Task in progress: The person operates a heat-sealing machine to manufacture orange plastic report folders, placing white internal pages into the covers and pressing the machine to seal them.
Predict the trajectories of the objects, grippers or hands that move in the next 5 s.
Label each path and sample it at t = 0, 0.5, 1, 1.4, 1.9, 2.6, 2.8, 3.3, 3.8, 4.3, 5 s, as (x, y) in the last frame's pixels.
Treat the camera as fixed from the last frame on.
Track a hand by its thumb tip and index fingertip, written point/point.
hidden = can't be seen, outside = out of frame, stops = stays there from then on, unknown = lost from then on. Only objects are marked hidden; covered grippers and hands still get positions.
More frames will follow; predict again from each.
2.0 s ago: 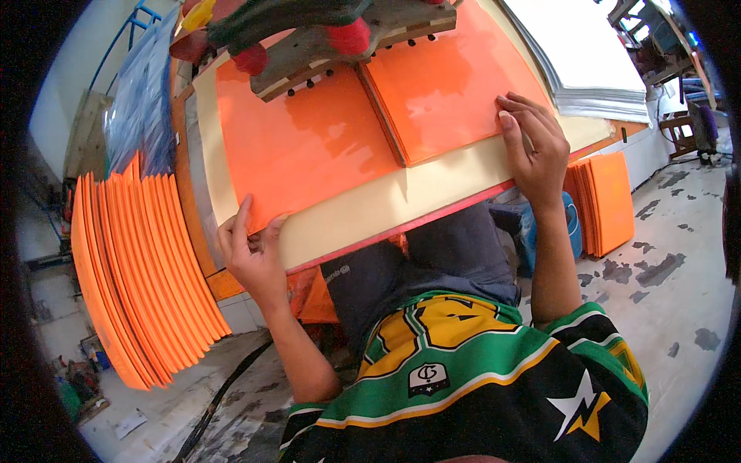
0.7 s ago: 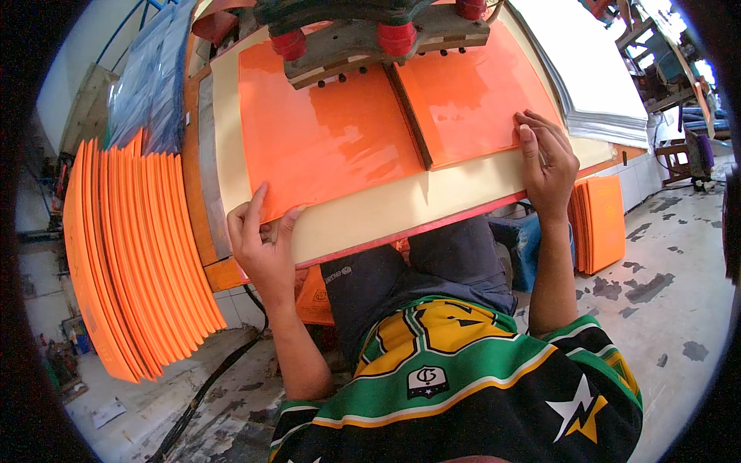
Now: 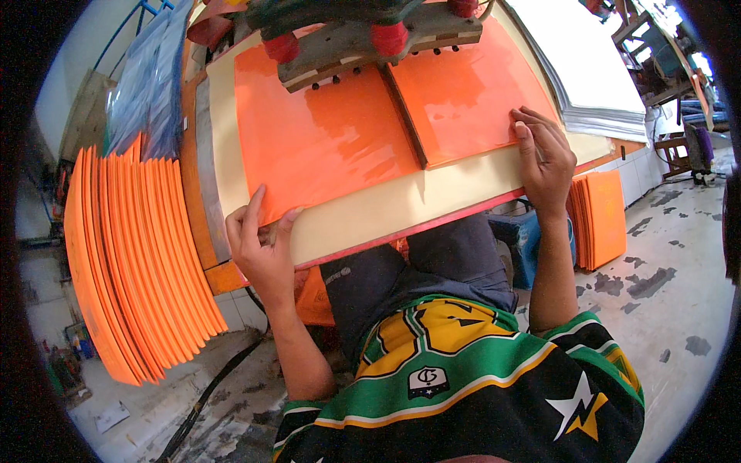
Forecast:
left hand: (294, 209)/(263, 187) (293, 211)/(262, 191) (295, 214)/(278, 194) stops

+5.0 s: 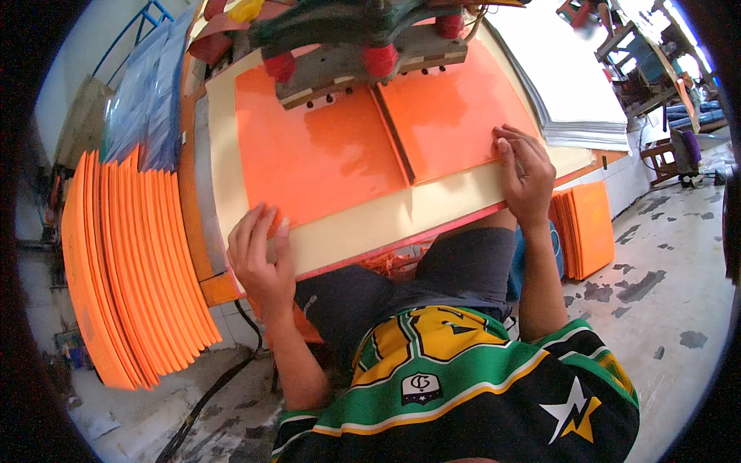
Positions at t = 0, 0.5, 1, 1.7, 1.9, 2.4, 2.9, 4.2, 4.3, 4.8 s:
white plastic inner pages: (556, 69) (556, 69) (556, 69) (562, 70) (565, 67) (572, 75) (559, 144) (552, 173) (561, 180) (575, 190)
left hand: (281, 224)/(271, 211) (279, 226)/(268, 213) (278, 225)/(268, 212) (278, 225)/(269, 212) (279, 226)/(269, 214) (276, 226)/(262, 212) (491, 283)/(480, 223) (507, 263)/(510, 270) (508, 269)/(510, 274) (514, 279)/(521, 279)
right hand: (503, 141)/(501, 139) (498, 146)/(497, 137) (578, 94)/(588, 78) (562, 128)/(577, 103) (566, 124)/(580, 113) (595, 115)/(594, 117) (520, 175)/(516, 188) (626, 104)/(622, 103) (636, 113)/(631, 111) (659, 124)/(651, 125)

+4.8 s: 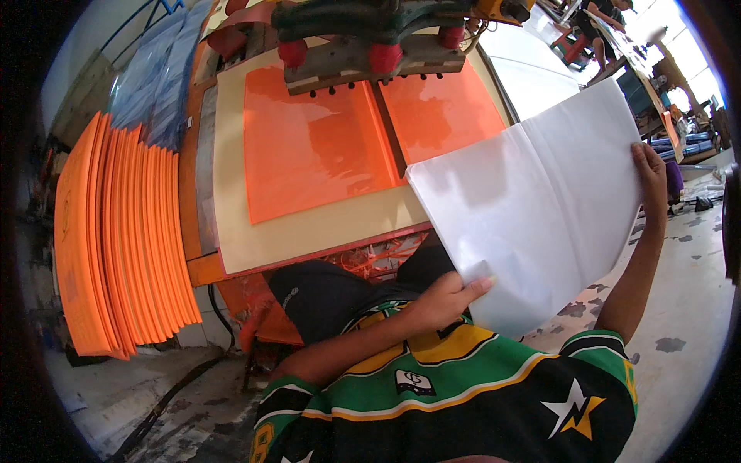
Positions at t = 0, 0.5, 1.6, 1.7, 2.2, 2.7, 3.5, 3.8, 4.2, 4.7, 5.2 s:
white plastic inner pages: (549, 200) (513, 192) (376, 110) (376, 105) (386, 121) stops
left hand: (490, 282)/(496, 284) (456, 271)/(466, 271) (258, 131)/(252, 140) (252, 125)/(247, 137) (249, 136)/(240, 152) (249, 137)/(240, 153) (248, 140)/(242, 150) (250, 136)/(243, 150) (251, 138)/(239, 153) stops
right hand: (635, 147)/(629, 149) (601, 125)/(593, 128) (472, 70)/(477, 75) (468, 66)/(474, 74) (477, 72)/(485, 78) stops

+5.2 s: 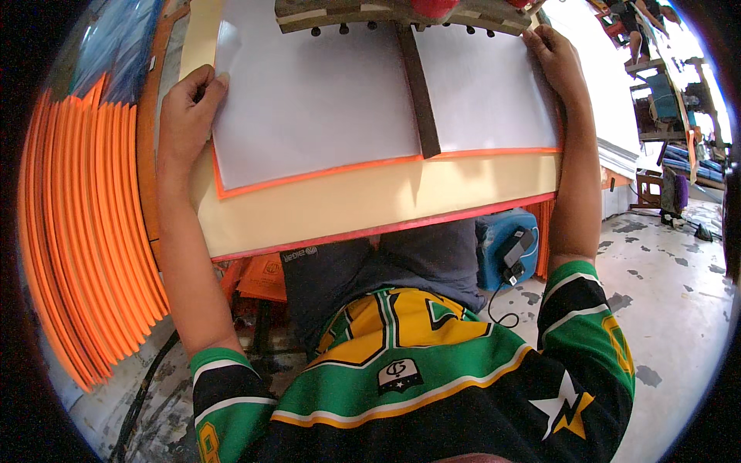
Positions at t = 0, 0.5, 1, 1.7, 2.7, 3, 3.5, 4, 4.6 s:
white plastic inner pages: (405, 63) (401, 68) (384, 57) (402, 59) (421, 59) (429, 53) (460, 63) (449, 58) (437, 55)
left hand: (223, 77)/(212, 98) (226, 77)/(214, 96) (219, 79)/(206, 97) (233, 174)/(219, 147) (254, 213)/(247, 162) (234, 208)/(240, 162) (237, 202)/(244, 160) (238, 195)/(239, 157) (224, 202)/(237, 157)
right hand: (528, 33)/(533, 41) (525, 32)/(531, 41) (520, 31)/(524, 37) (547, 120)/(559, 96) (577, 150)/(569, 133) (584, 154)/(579, 143) (595, 180)/(603, 164) (591, 176)/(593, 161) (590, 166)/(586, 155)

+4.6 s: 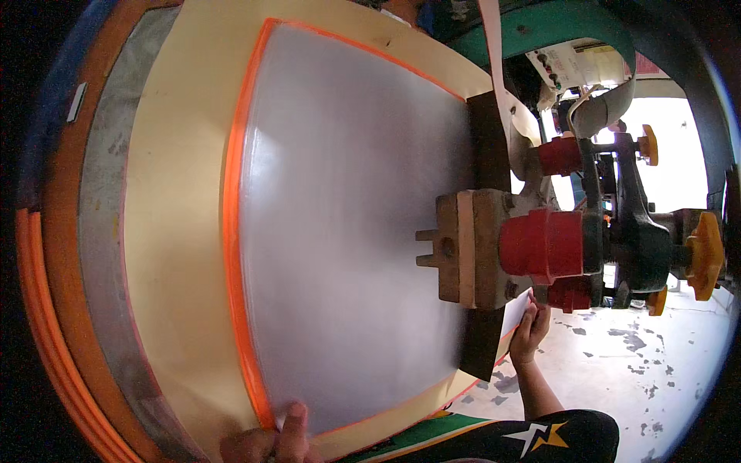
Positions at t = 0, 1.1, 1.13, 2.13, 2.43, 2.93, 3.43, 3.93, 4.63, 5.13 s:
white plastic inner pages: (470, 241) (467, 249) (462, 249) (484, 292) stops
left hand: (283, 448)/(298, 410) (278, 449)/(293, 422) (280, 452)/(290, 427) (235, 392)/(257, 358) (229, 396)/(249, 365) (236, 414)/(247, 389) (242, 421)/(260, 397) (243, 421)/(261, 398) (235, 417)/(252, 399) (246, 414)/(262, 396)
right hand: (532, 309)/(529, 298) (527, 306)/(525, 293) (525, 305)/(524, 291) (526, 294)/(531, 282) (530, 293)/(532, 283) (538, 301)/(539, 293) (538, 306)/(539, 300) (538, 306)/(538, 299) (537, 306)/(538, 300) (532, 304)/(533, 297)

